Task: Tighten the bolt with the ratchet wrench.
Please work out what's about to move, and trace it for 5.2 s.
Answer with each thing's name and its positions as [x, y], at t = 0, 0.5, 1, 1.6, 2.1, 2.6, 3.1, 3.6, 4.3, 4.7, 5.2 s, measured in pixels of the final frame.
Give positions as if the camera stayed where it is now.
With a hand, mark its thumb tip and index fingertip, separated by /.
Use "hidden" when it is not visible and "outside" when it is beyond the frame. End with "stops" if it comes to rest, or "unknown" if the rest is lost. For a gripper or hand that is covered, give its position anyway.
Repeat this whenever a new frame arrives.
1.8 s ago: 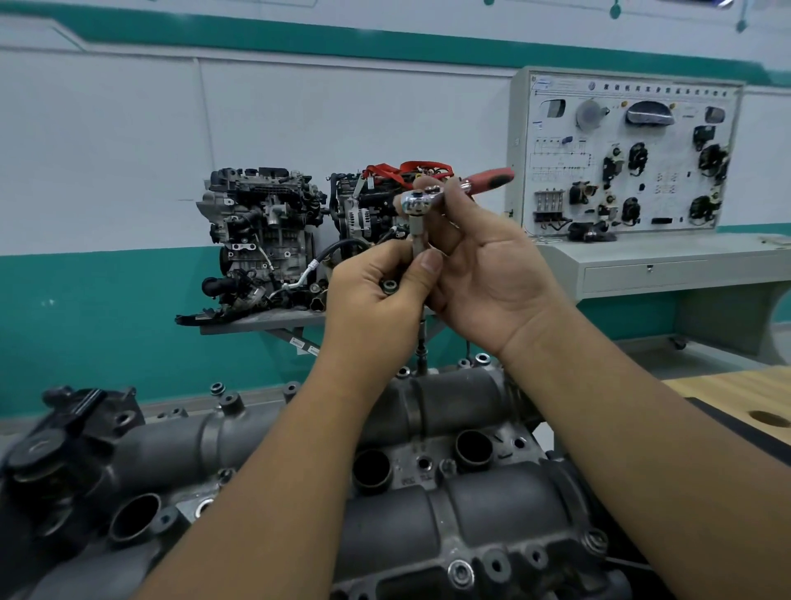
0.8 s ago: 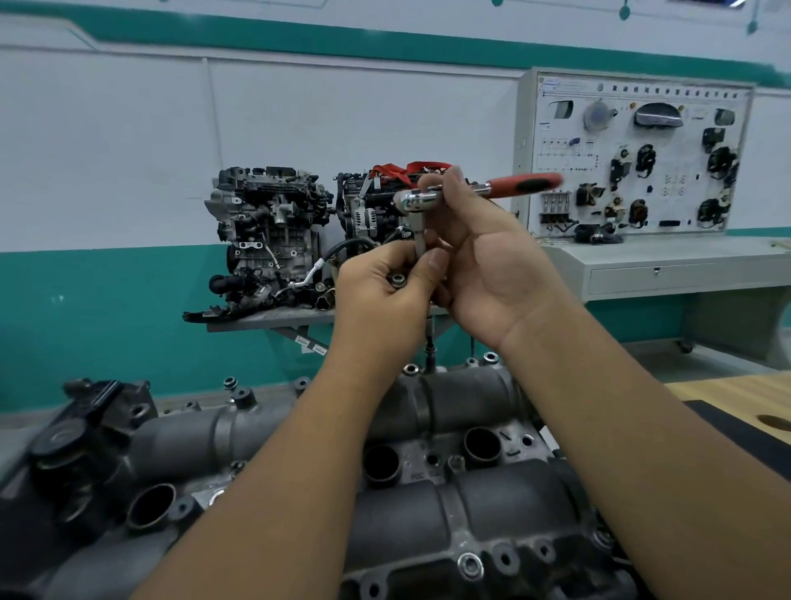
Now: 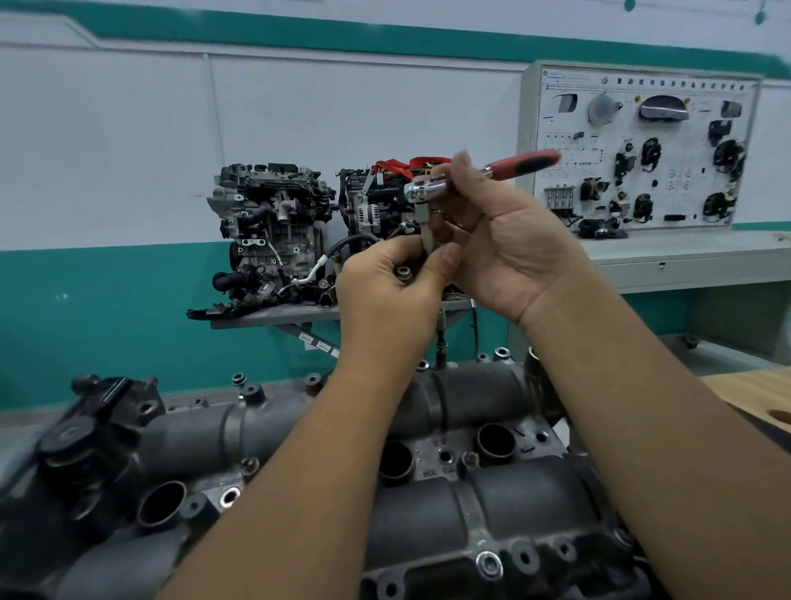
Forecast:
red-handled ratchet wrench with extension: [467, 179] [509, 197] [498, 193] [491, 189] [496, 192] [503, 204] [503, 195] [495, 190] [464, 185] [482, 188] [513, 205]
left hand: [453, 251]/[453, 251] [452, 252]/[460, 264] [447, 251]/[458, 253] [456, 259]/[467, 268] [452, 255]/[462, 269] [449, 254]/[459, 255] [452, 258]/[455, 254] [459, 261]/[465, 268] [446, 253]/[455, 248] [449, 253]/[454, 263] [452, 246]/[453, 268]
right hand: [448, 158]/[442, 181] [476, 169]/[475, 161] [457, 188]/[440, 179] [492, 173]/[453, 180] [478, 187]/[451, 187] [456, 193]/[440, 183] [471, 184]/[447, 183] [486, 176]/[446, 191] [455, 179]/[418, 200] [463, 178]/[430, 202] [451, 189]/[416, 176]

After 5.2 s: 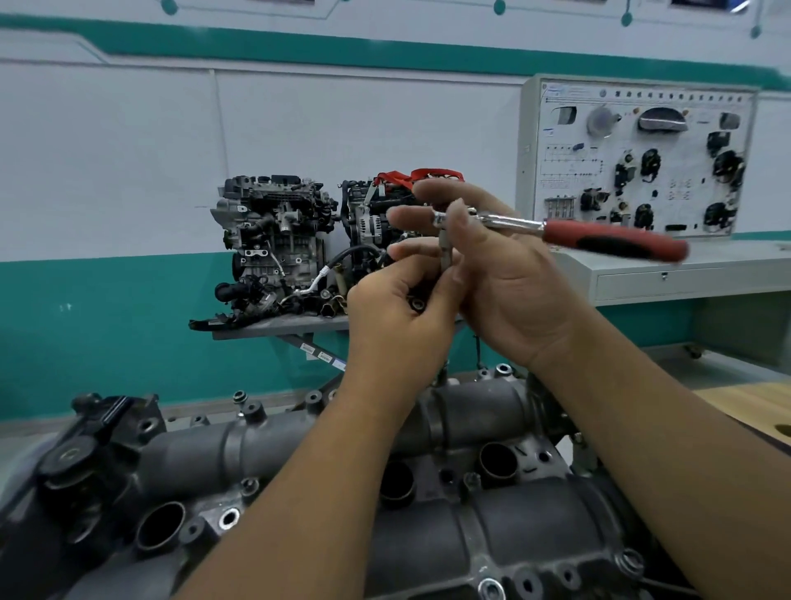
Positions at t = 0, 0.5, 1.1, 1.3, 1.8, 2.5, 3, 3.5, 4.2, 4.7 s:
red-handled ratchet wrench with extension: [513, 225] [527, 232] [511, 216] [451, 201] [484, 208] [512, 216] [510, 215] [482, 205] [499, 208] [478, 206]
left hand: [453, 264]/[454, 285] [458, 265]/[468, 265] [459, 270]/[466, 260] [457, 273]/[463, 263] [453, 271]/[468, 274] [478, 315]/[453, 302] [463, 355]/[448, 326] [462, 301]/[452, 309] [464, 285]/[461, 283] [456, 289]/[466, 267]
right hand: [451, 210]/[417, 196] [453, 212]/[413, 226] [450, 203]/[405, 227] [446, 203]/[406, 224] [460, 207]/[428, 215] [466, 215]/[442, 206] [463, 218]/[436, 209] [461, 186]/[414, 212] [475, 191]/[438, 197] [470, 181]/[445, 196]

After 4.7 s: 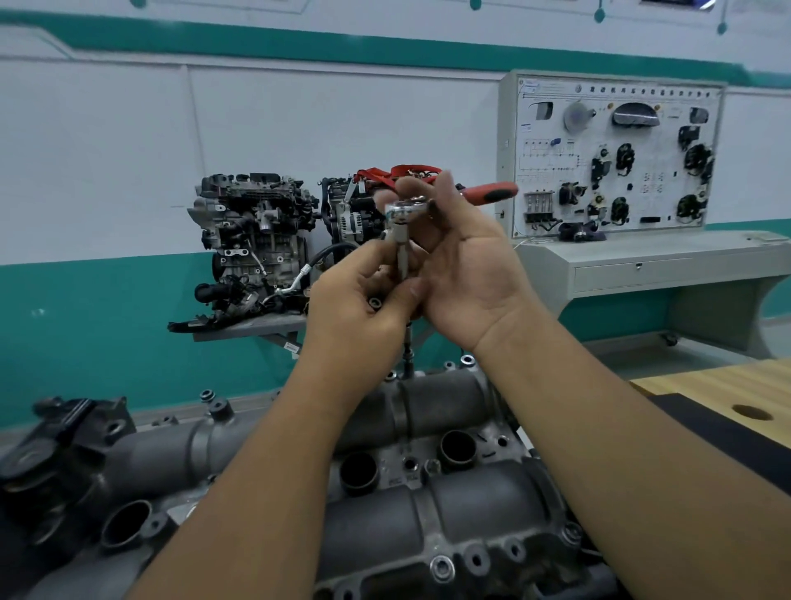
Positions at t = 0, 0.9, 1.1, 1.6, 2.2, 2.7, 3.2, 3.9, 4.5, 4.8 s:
red-handled ratchet wrench with extension: [433, 204] [449, 209] [432, 205] [433, 199] [453, 211] [430, 205] [430, 203] [433, 204] [450, 210] [451, 209]
left hand: [417, 285]/[424, 263] [408, 271]/[419, 272] [411, 276]/[423, 269] [409, 272]/[420, 273] [410, 270]/[423, 277] [414, 274]/[425, 277] [409, 259]/[408, 289] [409, 265]/[412, 259] [415, 268]/[418, 268] [413, 268]/[420, 266]
right hand: [424, 180]/[399, 195] [416, 215]/[413, 196] [430, 188]/[399, 201] [401, 219]/[384, 206] [418, 200]/[381, 206] [431, 190]/[390, 211] [410, 204]/[377, 208] [422, 188]/[374, 210] [410, 215]/[379, 218] [415, 199]/[382, 217]

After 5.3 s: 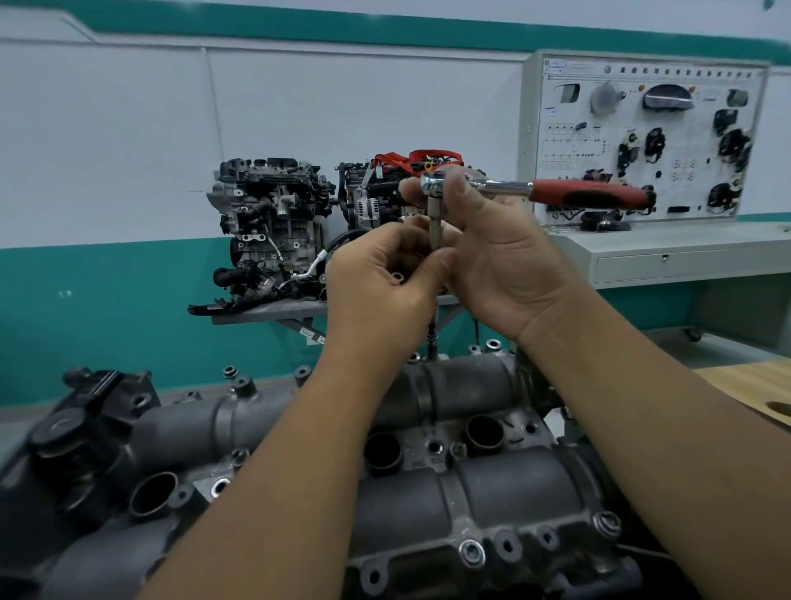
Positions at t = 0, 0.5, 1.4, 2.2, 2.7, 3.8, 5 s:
red-handled ratchet wrench with extension: [499, 188] [461, 178] [470, 179] [421, 183] [498, 187] [484, 185] [492, 187]
left hand: [448, 257]/[444, 247] [452, 262]/[448, 260] [443, 255]/[441, 258] [440, 242]/[449, 264] [443, 242]/[445, 259] [435, 238]/[446, 248] [437, 238]/[446, 263]
right hand: [446, 180]/[426, 192] [451, 169]/[411, 196] [426, 180]/[415, 195] [418, 152]/[397, 203] [427, 204]/[438, 183] [444, 183]/[422, 169] [433, 181]/[397, 198]

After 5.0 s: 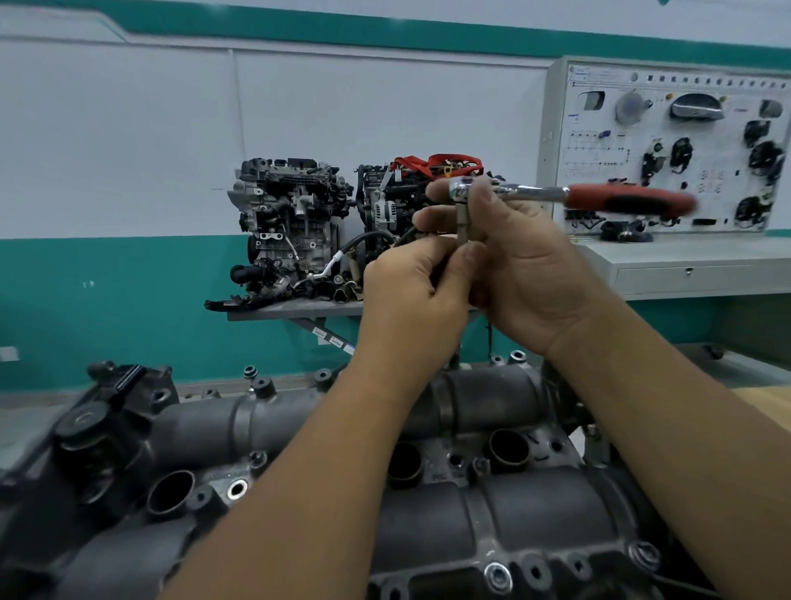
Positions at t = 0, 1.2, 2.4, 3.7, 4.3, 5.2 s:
red-handled ratchet wrench with extension: [529, 193] [414, 245] [531, 192] [530, 192] [536, 193] [553, 195]
left hand: [467, 244]/[474, 270] [474, 250]/[491, 261] [476, 254]/[487, 259] [480, 283]/[480, 283] [474, 269]/[462, 296] [448, 308]/[451, 304]
right hand: [469, 186]/[429, 202] [438, 240]/[420, 194] [489, 176]/[466, 175] [510, 171]/[464, 186] [501, 166]/[456, 187] [496, 164]/[468, 172]

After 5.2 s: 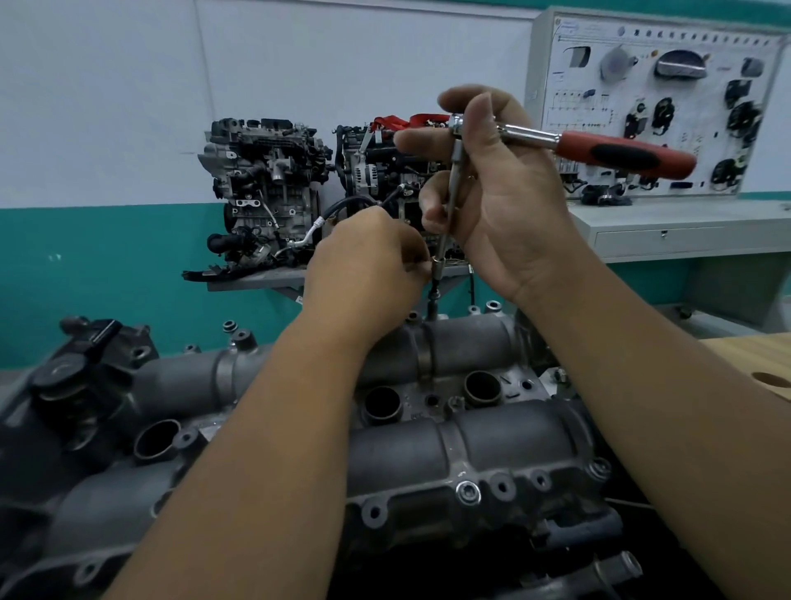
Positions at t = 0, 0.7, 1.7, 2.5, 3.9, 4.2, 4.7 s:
red-handled ratchet wrench with extension: [525, 137] [562, 131] [549, 147] [532, 148] [488, 126] stops
silver-headed bolt: hidden [381, 227] [390, 222] hidden [390, 204] hidden hidden
left hand: [425, 260]/[428, 256] [451, 293]/[433, 291] [449, 282]/[428, 278] [441, 289]/[439, 263] [445, 249]/[443, 247] [449, 244]/[446, 238] [446, 237]/[440, 253]
right hand: [468, 104]/[441, 114] [517, 96]/[481, 109] [506, 109]/[471, 126] [501, 104]/[458, 122] [467, 95]/[403, 120] [463, 94]/[409, 125] [439, 120]/[416, 132]

